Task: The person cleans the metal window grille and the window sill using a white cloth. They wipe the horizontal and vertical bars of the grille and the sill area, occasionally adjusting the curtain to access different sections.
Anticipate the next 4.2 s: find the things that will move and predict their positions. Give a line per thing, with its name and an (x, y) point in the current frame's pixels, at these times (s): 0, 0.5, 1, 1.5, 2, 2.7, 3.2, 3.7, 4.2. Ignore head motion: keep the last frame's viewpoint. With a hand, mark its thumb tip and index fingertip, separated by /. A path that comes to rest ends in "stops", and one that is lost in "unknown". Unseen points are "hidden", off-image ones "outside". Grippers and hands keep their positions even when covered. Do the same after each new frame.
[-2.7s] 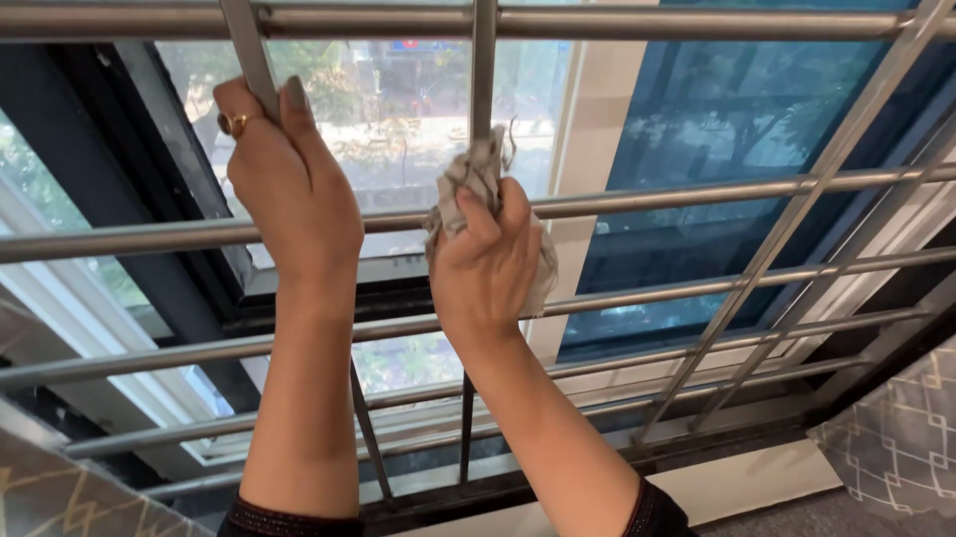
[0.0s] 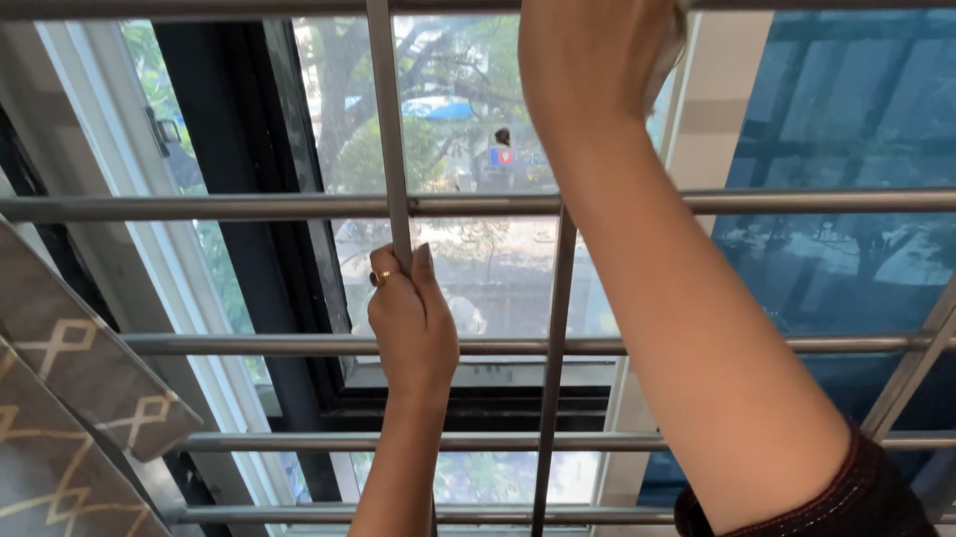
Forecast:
white cleaning cloth: (671, 45) outside outside (551, 145) (547, 310) (528, 486) (540, 461) (561, 270) (564, 278)
left hand: (420, 252)/(420, 258) (411, 264)/(414, 273) (416, 282)/(420, 288) (414, 251)/(415, 261) (411, 231)/(409, 237) (411, 220)/(412, 223) (412, 226)/(407, 226) (421, 223)/(412, 229) (424, 239)/(410, 237)
right hand: outside outside outside (549, 154)/(602, 99) (539, 334)/(576, 294) (515, 496)/(550, 467) (530, 466)/(568, 436) (559, 254)/(540, 267) (549, 277)/(598, 256)

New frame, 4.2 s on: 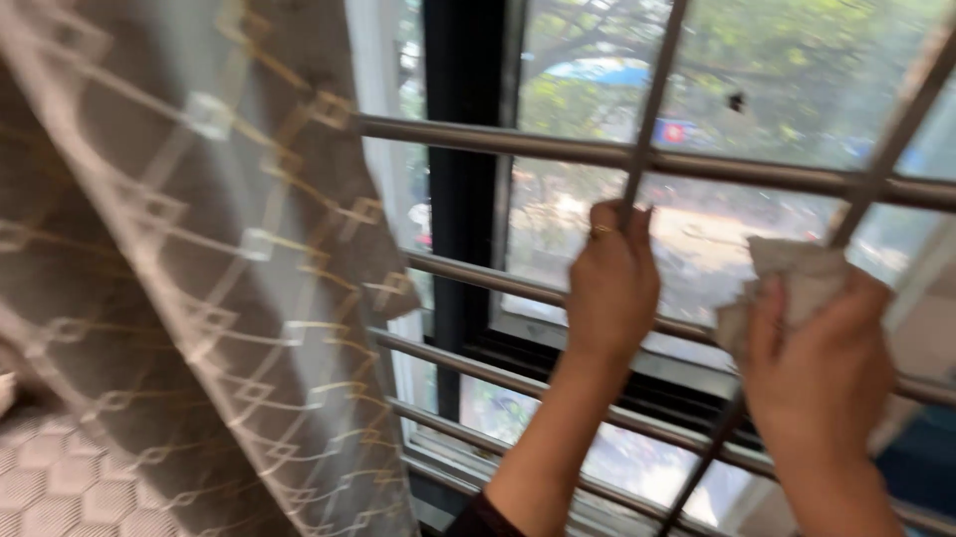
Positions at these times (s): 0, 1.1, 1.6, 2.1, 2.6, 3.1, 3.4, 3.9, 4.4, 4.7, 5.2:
white cleaning cloth: (792, 291) (728, 423) (723, 421) (749, 364) (775, 299) (805, 235) (760, 305) (760, 303) (736, 326) (776, 248) (690, 412)
left hand: (644, 221)/(624, 216) (542, 248)/(550, 290) (524, 273)/(531, 295) (598, 226)/(600, 240) (607, 223)/(604, 234) (614, 220)/(610, 230) (607, 214)/(607, 221) (604, 219)/(611, 224) (603, 215)/(607, 219) (605, 215)/(609, 218) (609, 222)/(607, 218)
right hand: (771, 285)/(847, 275) (711, 435)/(765, 409) (690, 432)/(750, 407) (715, 366)/(800, 337) (749, 292)/(820, 276) (785, 230)/(854, 216) (737, 287)/(805, 277) (746, 281)/(800, 293) (720, 298)/(781, 308) (767, 237)/(825, 247) (686, 398)/(734, 409)

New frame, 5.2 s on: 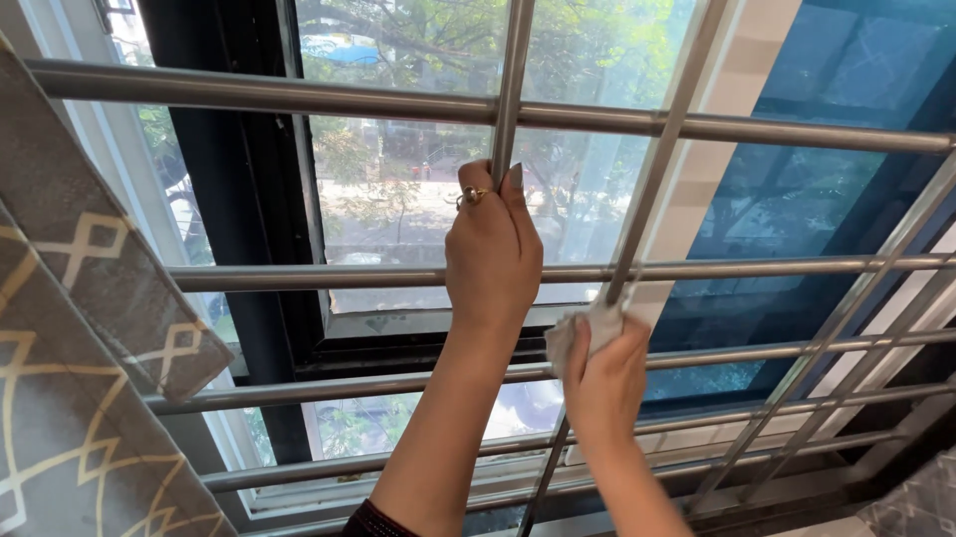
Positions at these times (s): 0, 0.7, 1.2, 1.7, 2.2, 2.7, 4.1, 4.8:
white cleaning cloth: (583, 334) (557, 443) (558, 442) (576, 472) (552, 489) (546, 508) outside (674, 422)
left hand: (510, 182)/(498, 180) (512, 185)/(502, 183) (512, 185)/(506, 180) (523, 188)/(522, 181) (532, 187)/(527, 173) (519, 186)/(512, 175) (553, 178)/(545, 183) (545, 179)/(537, 190)
right hand: (577, 324)/(612, 319) (549, 432)/(566, 431) (552, 427)/(570, 426) (561, 475)/(575, 473) (545, 480)/(563, 477) (544, 502)/(560, 492) (542, 533)/(548, 523) (656, 443)/(678, 410)

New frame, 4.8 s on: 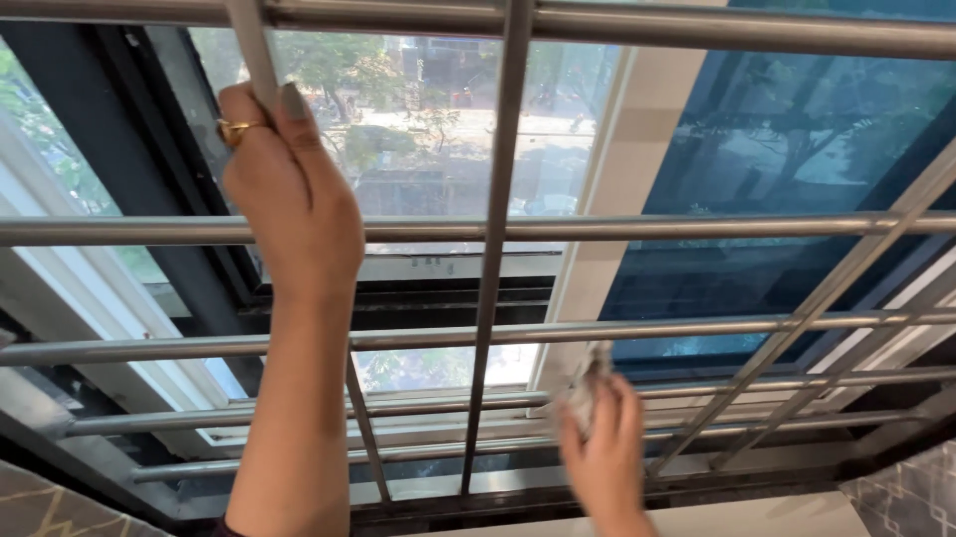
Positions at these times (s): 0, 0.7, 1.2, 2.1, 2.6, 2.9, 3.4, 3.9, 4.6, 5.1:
white cleaning cloth: (586, 391) (529, 398) (505, 402) (584, 397) (556, 381) (520, 391) (531, 394) (516, 395) (642, 406) (636, 405)
left hand: (282, 97)/(303, 114) (285, 97)/(300, 106) (293, 101)/(310, 113) (295, 97)/(307, 108) (282, 91)/(298, 114) (283, 91)/(303, 103) (283, 94)/(307, 114) (281, 86)/(293, 107) (325, 117)/(339, 133) (337, 125)/(354, 135)
right hand: (563, 411)/(591, 378) (515, 400)/(531, 384) (516, 415)/(500, 395) (567, 392)/(590, 363) (533, 376)/(567, 357) (516, 413)/(526, 361) (550, 418)/(538, 382) (507, 401)/(497, 379) (660, 423)/(654, 392) (647, 427)/(648, 411)

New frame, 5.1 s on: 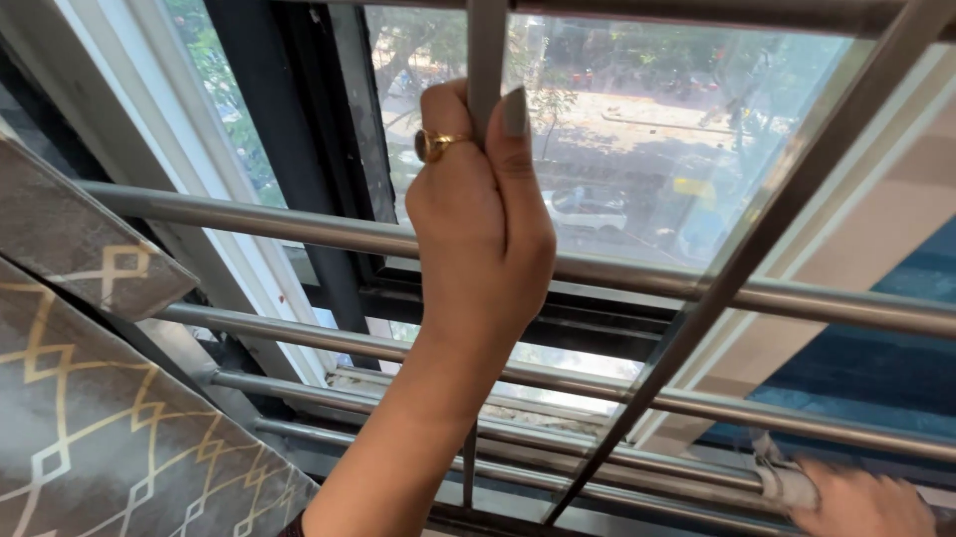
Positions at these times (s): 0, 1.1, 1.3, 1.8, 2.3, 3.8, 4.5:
white cleaning cloth: (787, 480) (641, 450) (621, 445) (603, 444) (679, 455) (756, 479) (758, 462)
left hand: (509, 114)/(522, 126) (463, 83)/(479, 85) (457, 86)/(480, 91) (457, 83)/(468, 87) (462, 71)/(477, 92) (443, 92)/(454, 124) (437, 80)/(448, 95)
right hand: (800, 514)/(802, 492) (655, 479)/(649, 464) (631, 466)/(635, 452) (602, 444)/(608, 425) (701, 435)/(702, 439) (763, 511)/(774, 492) (765, 486)/(792, 467)

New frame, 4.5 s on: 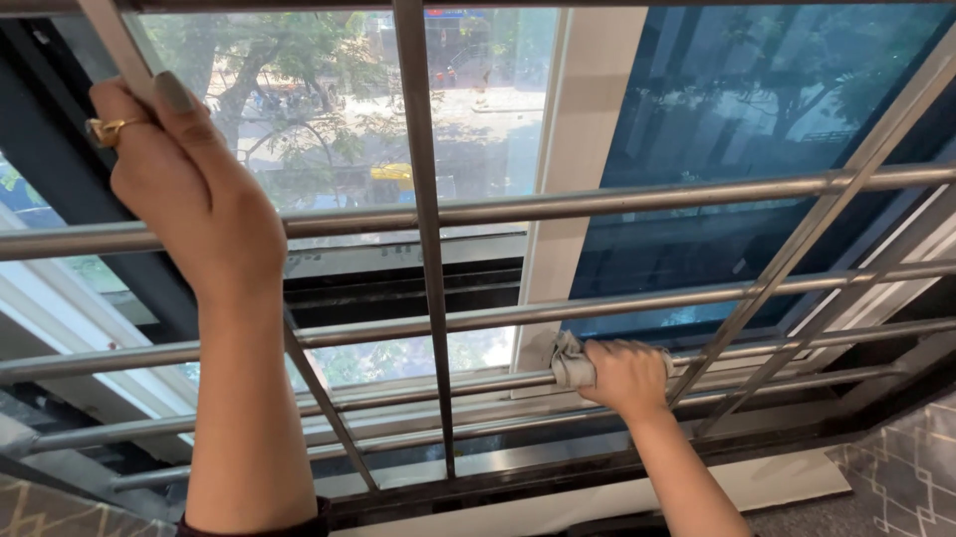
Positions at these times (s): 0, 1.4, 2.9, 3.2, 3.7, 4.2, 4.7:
white cleaning cloth: (580, 364) (579, 360) (603, 376) (597, 360) (661, 408) (645, 483) (643, 504)
left hand: (160, 95)/(185, 106) (160, 75)/(197, 94) (168, 74)/(202, 88) (170, 73)/(201, 90) (179, 73)/(216, 92) (168, 99)/(202, 105) (154, 90)/(200, 139)
right hand: (588, 380)/(600, 359) (582, 358)/(594, 357) (569, 361)/(588, 364) (589, 352)/(593, 346) (659, 400)/(651, 377) (731, 485)/(703, 456) (714, 475)/(666, 452)

